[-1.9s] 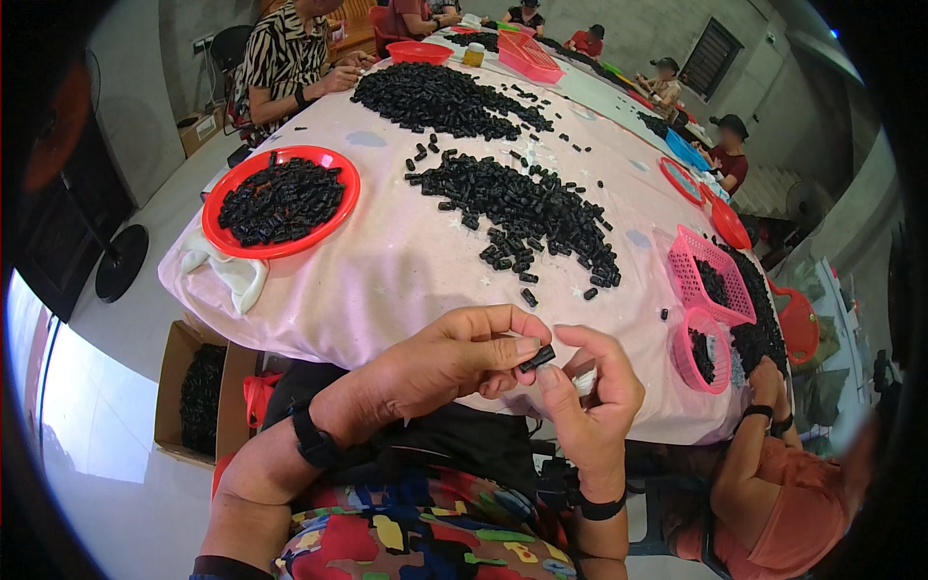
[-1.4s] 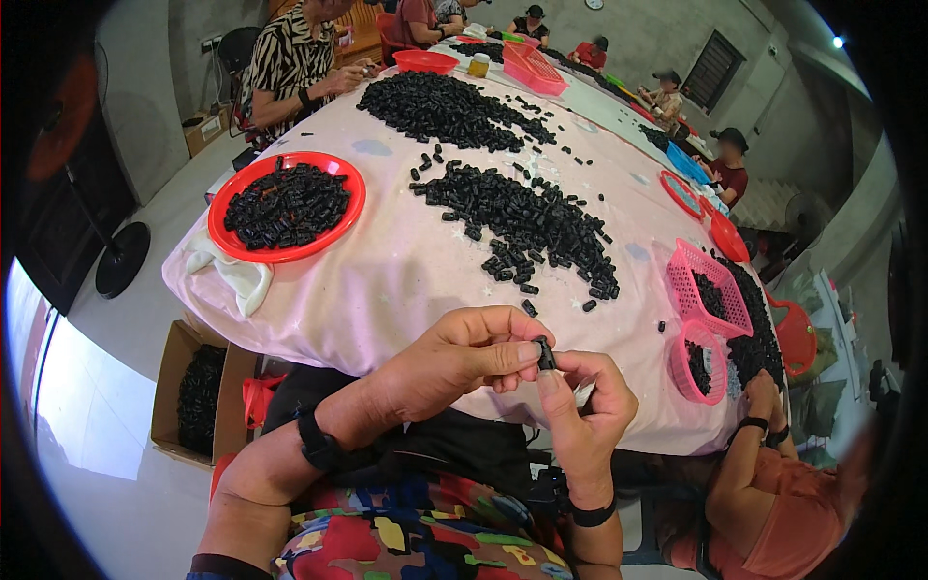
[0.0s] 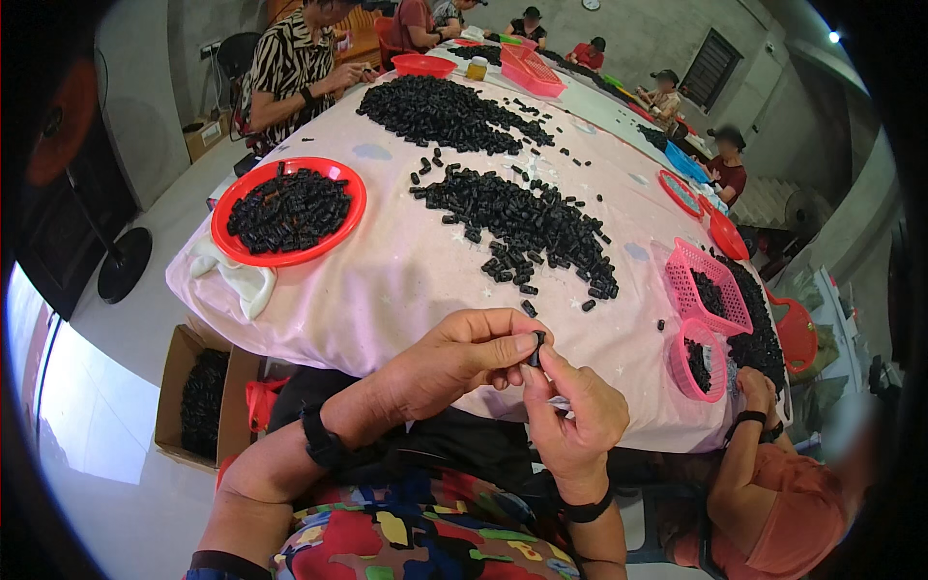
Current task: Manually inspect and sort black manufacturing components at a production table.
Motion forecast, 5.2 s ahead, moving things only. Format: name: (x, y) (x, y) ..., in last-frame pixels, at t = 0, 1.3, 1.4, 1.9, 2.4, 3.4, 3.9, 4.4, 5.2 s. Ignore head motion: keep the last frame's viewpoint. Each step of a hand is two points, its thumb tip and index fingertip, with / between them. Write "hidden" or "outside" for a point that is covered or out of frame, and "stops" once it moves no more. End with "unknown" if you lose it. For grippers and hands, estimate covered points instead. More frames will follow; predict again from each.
small black plastic component: (535, 349) (537, 368) (538, 369) (538, 370) (538, 369) (532, 371) (546, 361) (554, 357) (545, 355)
small blade with white wrapped handle: (561, 405) (565, 383) (565, 383) (565, 384) (563, 384) (581, 387) (582, 389) (593, 387) (575, 408)
left hand: (526, 338)/(546, 340) (535, 355)/(559, 357) (537, 354)/(559, 356) (535, 360)/(558, 360) (534, 358)/(556, 360) (529, 349)/(543, 353) (537, 360)/(543, 355) (537, 356)/(551, 345) (533, 348)/(552, 347)
right hand: (532, 372)/(548, 349) (507, 382)/(549, 380) (506, 383)/(548, 382) (506, 385)/(551, 383) (506, 384)/(549, 384) (544, 376)/(547, 356) (541, 372)/(553, 356) (553, 367)/(562, 352) (540, 374)/(556, 353)

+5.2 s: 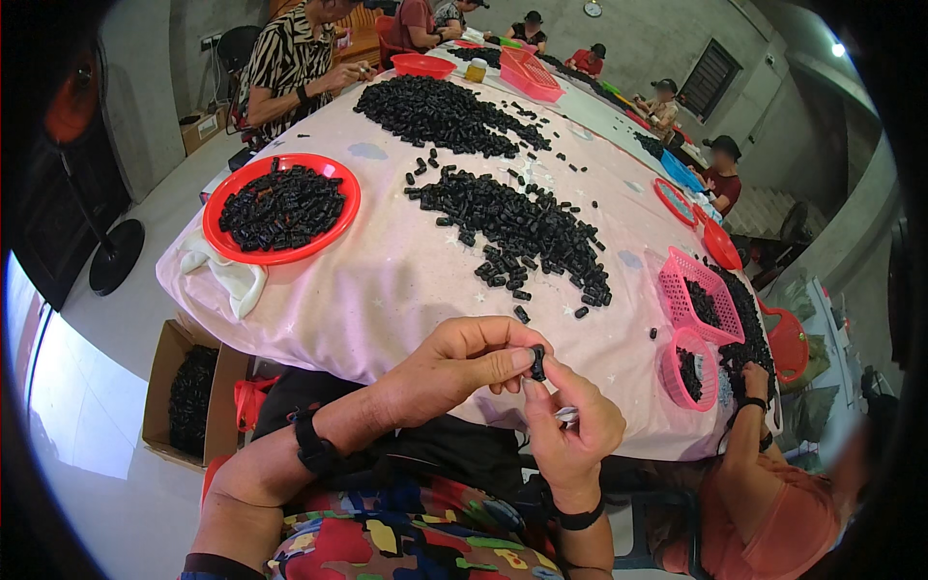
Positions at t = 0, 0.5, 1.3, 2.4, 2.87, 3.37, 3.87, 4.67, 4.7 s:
small blade with white wrapped handle: (567, 416) (562, 417) (559, 421) (555, 392) (553, 392) (555, 392) (564, 403) stops
left hand: (526, 356)/(545, 355) (527, 356)/(546, 359) (525, 354)/(545, 361) (529, 367)/(552, 368) (528, 370)/(549, 373) (529, 370)/(549, 373) (525, 358)/(541, 363) (528, 366)/(534, 368) (528, 368)/(533, 369)
right hand: (532, 381)/(550, 361) (523, 384)/(542, 371) (521, 389)/(543, 367) (495, 395)/(542, 390) (496, 394)/(541, 388) (496, 393)/(539, 389) (510, 387)/(543, 382) (531, 385)/(541, 366) (528, 386)/(539, 366)

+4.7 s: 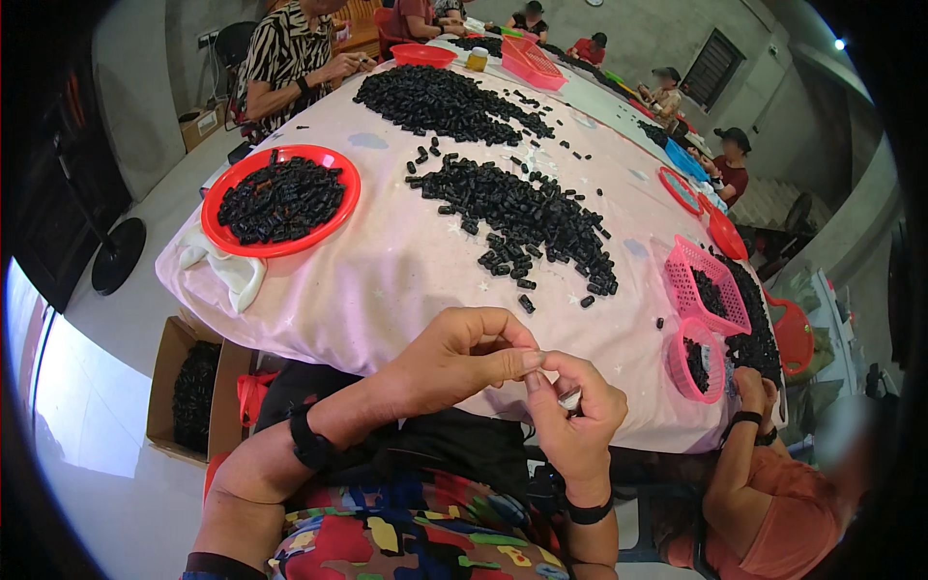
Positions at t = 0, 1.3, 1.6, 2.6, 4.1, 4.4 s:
small black plastic component: (526, 303) (526, 303) (526, 303) (526, 303) (521, 345) (535, 349)
small blade with white wrapped handle: (570, 400) (584, 394) (590, 389) (585, 367) stops
left hand: (534, 357)/(539, 358) (532, 357)/(547, 349) (529, 345)/(542, 348) (509, 312)/(506, 329) (517, 326)/(524, 343) (522, 345)/(526, 350)
right hand: (534, 375)/(545, 355) (546, 373)/(551, 354) (552, 366)/(557, 346) (558, 348)/(553, 344) (542, 345)/(540, 333) (542, 351)/(542, 336)

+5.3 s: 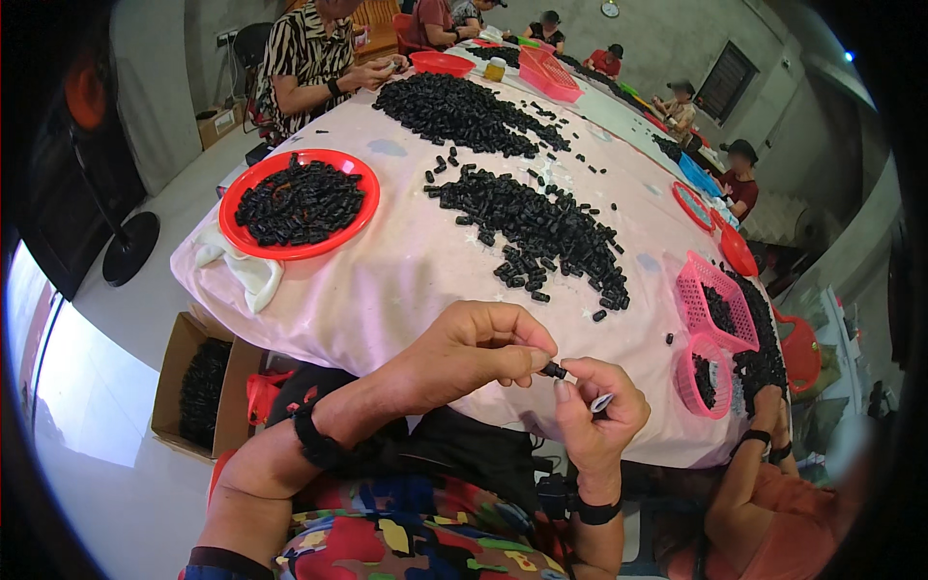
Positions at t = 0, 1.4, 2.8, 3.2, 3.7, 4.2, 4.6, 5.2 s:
small blade with white wrapped handle: (600, 403) (574, 444) (590, 426) (589, 429) (602, 424) (592, 423) (581, 392) (578, 392)
left hand: (542, 360)/(548, 356) (543, 369)/(565, 355) (547, 377)/(563, 366) (541, 373)/(557, 373) (549, 370)/(567, 361) (549, 363)/(570, 359) (548, 368)/(569, 368) (553, 367)/(569, 368)
right hand: (559, 386)/(569, 366) (548, 397)/(558, 394) (554, 388)/(572, 381) (556, 391)/(568, 384) (561, 392)/(578, 386) (537, 391)/(570, 390) (518, 400)/(562, 382) (513, 397)/(564, 385)

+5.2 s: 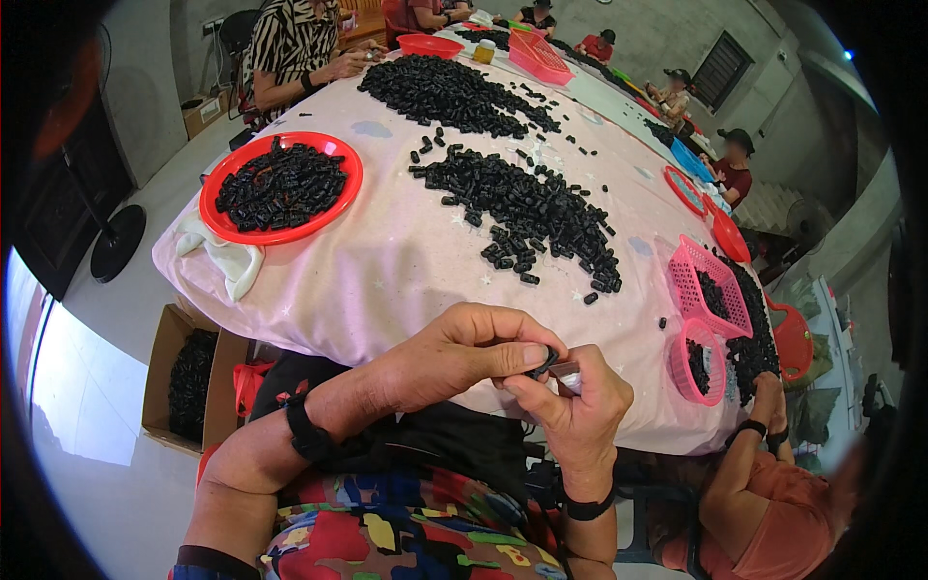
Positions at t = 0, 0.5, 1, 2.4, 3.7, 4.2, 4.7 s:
small blade with white wrapped handle: (570, 378) (567, 378) (565, 378) (560, 377) (574, 391) (580, 386) (570, 400)
left hand: (543, 352)/(561, 353) (536, 358)/(553, 357) (534, 359)/(550, 359) (532, 359)/(546, 361) (524, 334)/(535, 342) (531, 338)/(544, 340) (530, 334)/(545, 342)
right hand: (502, 384)/(556, 370) (502, 383)/(555, 372) (500, 385)/(552, 374) (499, 386)/(550, 377) (534, 368)/(548, 344) (538, 363)/(556, 348) (531, 367)/(549, 346)

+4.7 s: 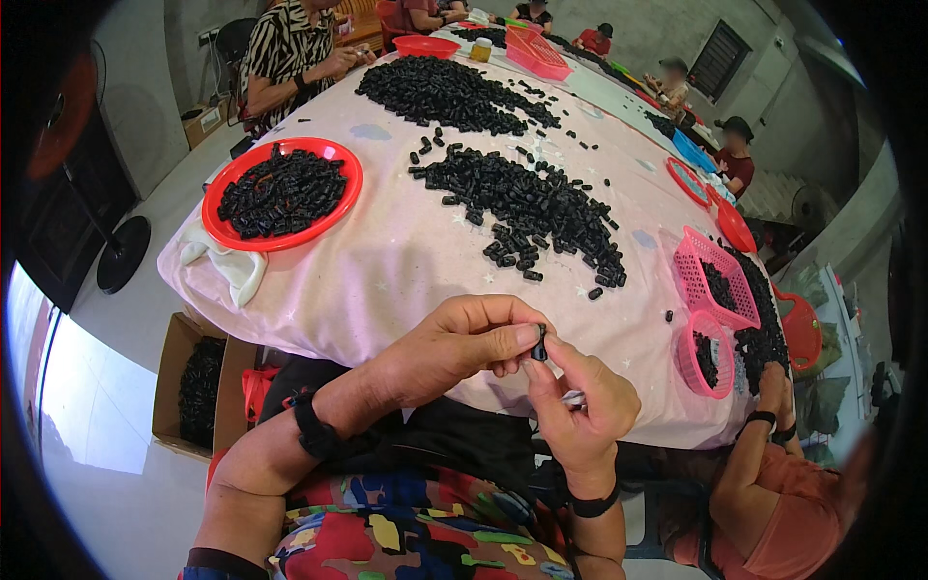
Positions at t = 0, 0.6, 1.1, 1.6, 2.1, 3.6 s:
small blade with white wrapped handle: (573, 397) (574, 377) (568, 369) (563, 370) stops
left hand: (531, 332)/(547, 339) (532, 334)/(557, 342) (537, 344)/(563, 349) (538, 344)/(560, 347) (534, 339)/(557, 346) (534, 348)/(551, 350)
right hand: (533, 365)/(551, 343) (509, 375)/(559, 369) (506, 377)/(559, 368) (504, 374)/(549, 367) stops

